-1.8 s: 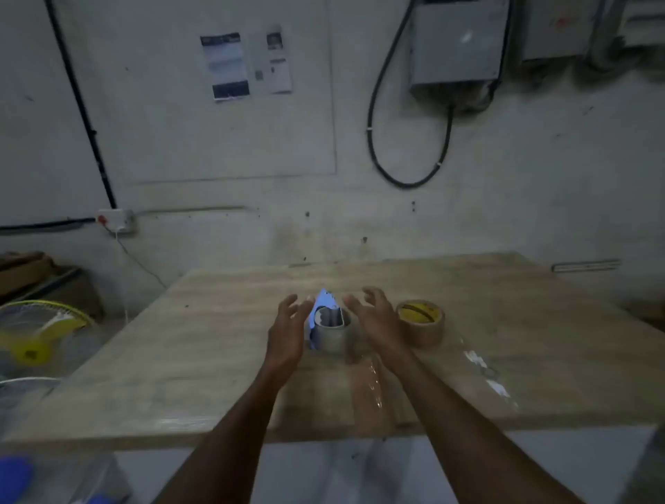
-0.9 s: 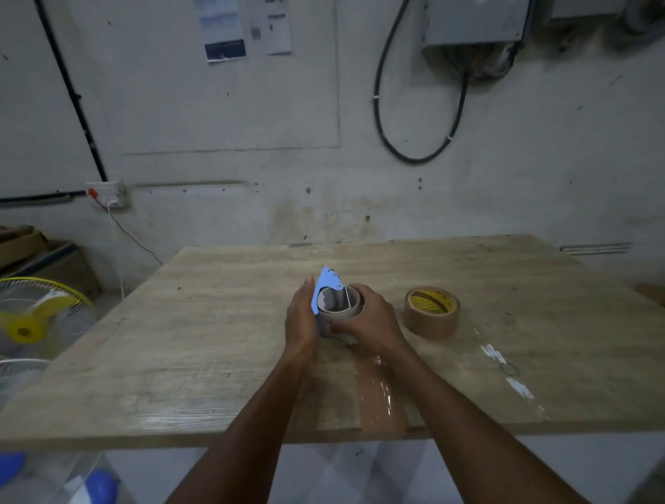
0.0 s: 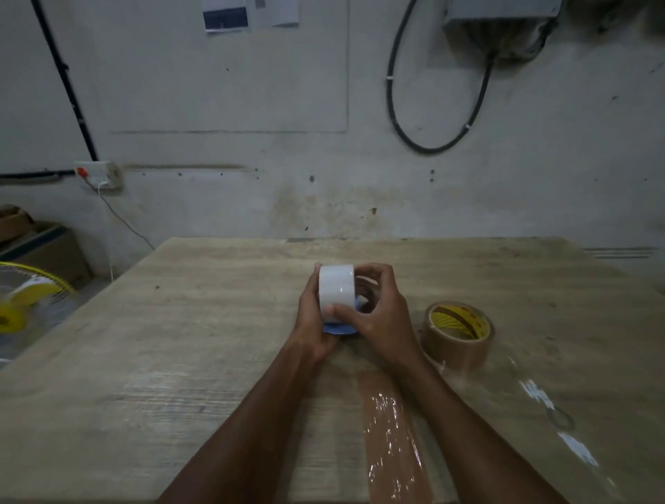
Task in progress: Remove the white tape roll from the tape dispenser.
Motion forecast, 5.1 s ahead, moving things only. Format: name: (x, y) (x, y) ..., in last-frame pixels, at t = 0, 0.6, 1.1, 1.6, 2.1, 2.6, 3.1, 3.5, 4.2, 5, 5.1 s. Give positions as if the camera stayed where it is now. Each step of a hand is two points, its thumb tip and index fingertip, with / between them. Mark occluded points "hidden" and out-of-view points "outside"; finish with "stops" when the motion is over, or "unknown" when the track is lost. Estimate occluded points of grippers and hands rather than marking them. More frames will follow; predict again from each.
blue tape dispenser: (335, 317) (331, 316) (336, 318) (349, 321) (349, 319) (343, 317) (344, 318) (334, 302) (326, 292) stops
white tape roll: (337, 292) (335, 290) (337, 288) (352, 285) (351, 285) (345, 284) (345, 284) (355, 281) (373, 270) (386, 257) (385, 257)
left hand: (322, 271)/(353, 285) (315, 266)/(346, 282) (317, 267)/(349, 281) (334, 272)/(358, 284) (331, 271)/(357, 282) (324, 267)/(353, 280) (326, 268)/(355, 282) (322, 267)/(354, 280) (308, 265)/(337, 271) (306, 271)/(338, 274) (307, 273)/(338, 277)
right hand: (329, 311)/(357, 271) (332, 306)/(333, 295) (337, 300)/(334, 288) (352, 280)/(347, 277) (348, 277)/(346, 283) (336, 302)/(357, 248) (337, 305)/(356, 249) (351, 293)/(367, 249) (373, 271)/(387, 247) (404, 252)/(382, 249) (403, 253)/(381, 249)

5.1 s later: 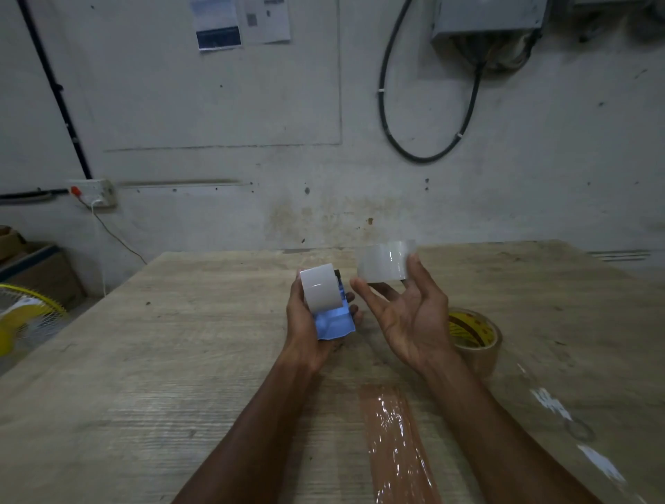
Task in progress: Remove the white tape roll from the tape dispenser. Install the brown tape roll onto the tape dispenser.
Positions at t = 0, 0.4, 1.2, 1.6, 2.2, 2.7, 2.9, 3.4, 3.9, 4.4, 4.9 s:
blue tape dispenser: (327, 302) (332, 302) (352, 306) (359, 308) (359, 308) (356, 308) (355, 307) (353, 306) (356, 305) (341, 301) (346, 309)
white tape roll: (386, 262) (398, 257) (541, 256) (536, 264) (534, 282) (532, 300) (533, 301) (528, 306) stops
brown tape roll: (473, 342) (473, 342) (473, 342) (473, 342) (473, 342) (473, 342) (473, 342) (473, 342) (454, 341) (405, 254) (396, 271)
left hand: (304, 282)/(337, 286) (310, 278)/(348, 283) (333, 278)/(371, 289) (361, 280)/(380, 293) (366, 280)/(373, 289) (340, 288)/(370, 293) (342, 287)/(372, 293) (338, 279)/(369, 290) (340, 277)/(372, 292) (323, 275)/(355, 288) (332, 273)/(358, 284)
right hand: (404, 257)/(381, 254) (404, 264)/(393, 253) (515, 265)/(575, 238) (507, 280)/(564, 245) (507, 290)/(560, 265) (503, 295)/(551, 289) (506, 296)/(559, 286) (450, 302)/(467, 284) (426, 349)/(456, 305) (403, 261)/(421, 233) (400, 274)/(397, 259)

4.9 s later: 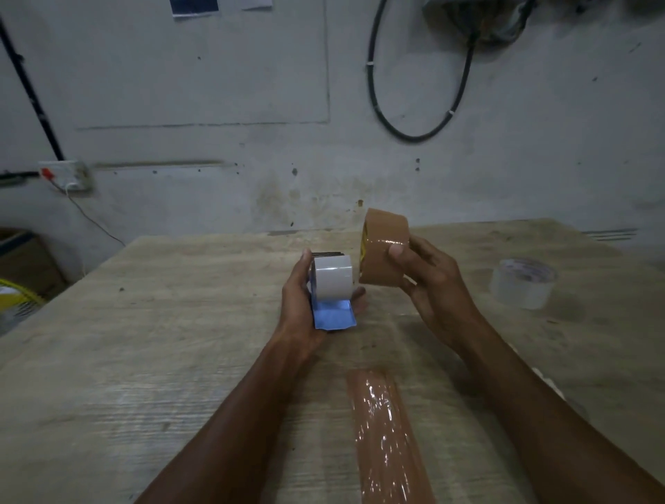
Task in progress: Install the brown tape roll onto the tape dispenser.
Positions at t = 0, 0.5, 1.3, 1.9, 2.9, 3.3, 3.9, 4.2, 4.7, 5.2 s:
brown tape roll: (384, 248) (362, 270) (344, 277) (346, 278) (340, 287) (343, 286) (344, 285) (351, 285) (357, 282) (359, 287)
left hand: (317, 253)/(345, 265) (316, 258)/(341, 268) (313, 255)/(342, 265) (320, 260)/(342, 269) (308, 254)/(347, 266) (315, 254)/(353, 268) (311, 253)/(350, 262) (315, 252)/(353, 262) (352, 261)/(358, 260) (372, 287)/(358, 253)
right hand: (388, 253)/(386, 238) (370, 266)/(365, 255) (353, 287)/(349, 253) (357, 274)/(346, 274) (346, 285)/(335, 284) (345, 280)/(332, 281) (341, 292)/(332, 277) (340, 284)/(331, 269) (345, 288)/(340, 275) (370, 256)/(372, 241)

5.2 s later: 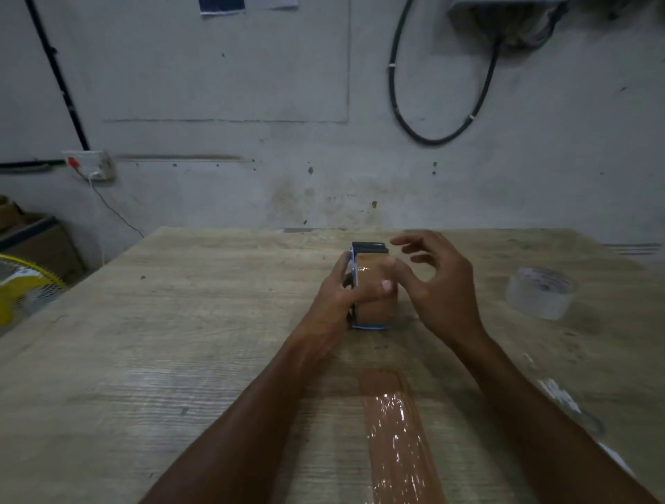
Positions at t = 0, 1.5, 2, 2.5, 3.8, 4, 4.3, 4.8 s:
left hand: (388, 289)/(375, 254) (396, 296)/(374, 247) (394, 294)/(376, 251) (377, 264)/(370, 248) (380, 272)/(371, 253) (385, 276)/(371, 254) (385, 279)/(372, 250) (379, 275)/(371, 253)
right hand: (388, 258)/(391, 243) (371, 235)/(370, 238) (365, 252)/(371, 247) (372, 248)/(371, 248) (384, 246)/(381, 248) (389, 244)/(387, 249) (390, 239)/(388, 247) (367, 253)/(371, 240)

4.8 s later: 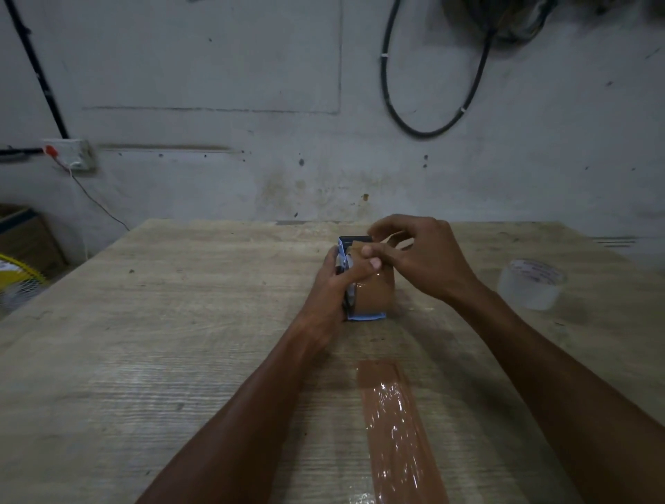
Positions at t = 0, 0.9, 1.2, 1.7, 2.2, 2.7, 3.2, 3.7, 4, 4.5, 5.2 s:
blue tape dispenser: (348, 274) (351, 276) (351, 272) (347, 266) (343, 275) (333, 279) (333, 278) (334, 276) (337, 276) stops
brown tape roll: (372, 281) (374, 282) (374, 282) (368, 284) (365, 301) (362, 302) (364, 300) (362, 302) (365, 305) stops
left hand: (377, 267)/(368, 245) (369, 251)/(361, 242) (380, 265)/(367, 243) (373, 271)/(353, 242) (369, 262)/(353, 252) (361, 257)/(362, 260) (361, 260)/(353, 256) (356, 262)/(349, 253) (359, 265)/(352, 249) stops
right hand: (365, 245)/(369, 231) (376, 241)/(372, 238) (374, 239)/(374, 242) (376, 228)/(376, 234) (371, 242)/(373, 252) (370, 239)/(368, 254) (372, 256)/(372, 260) (369, 254)/(362, 257) (372, 251)/(370, 251) (368, 254)/(366, 254) (370, 241)/(368, 244)

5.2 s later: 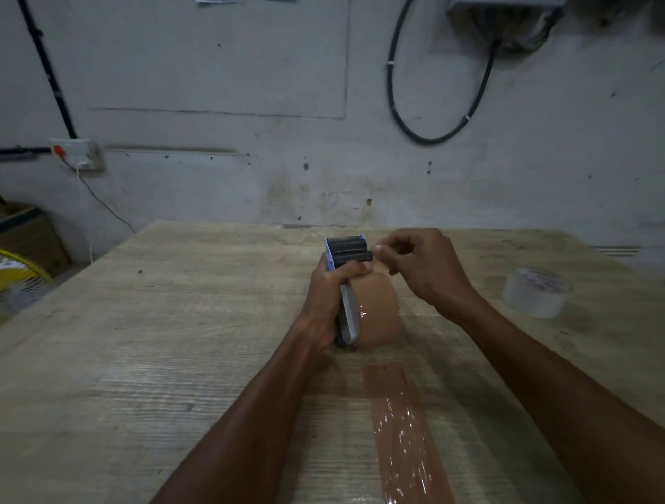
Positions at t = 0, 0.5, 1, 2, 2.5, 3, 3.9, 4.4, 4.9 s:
blue tape dispenser: (347, 282) (349, 283) (352, 282) (353, 285) (355, 285) (355, 285) (356, 289) stops
brown tape roll: (375, 309) (376, 311) (378, 313) (380, 315) (382, 314) (382, 316) (382, 324) (380, 325) (390, 324)
left hand: (369, 269)/(361, 254) (371, 270)/(366, 255) (373, 272)/(369, 251) (377, 272)/(375, 260) (379, 273)/(372, 255) (381, 275)/(380, 265) (384, 281)/(383, 268) (382, 280)/(381, 269) (394, 271)/(392, 278)
right hand: (378, 246)/(376, 249) (381, 242)/(377, 242) (382, 233)/(377, 226) (387, 239)/(383, 241) (386, 239)/(382, 243) (381, 243)/(376, 239) (377, 235)/(373, 236) (366, 230)/(363, 227) (360, 231)/(357, 230)

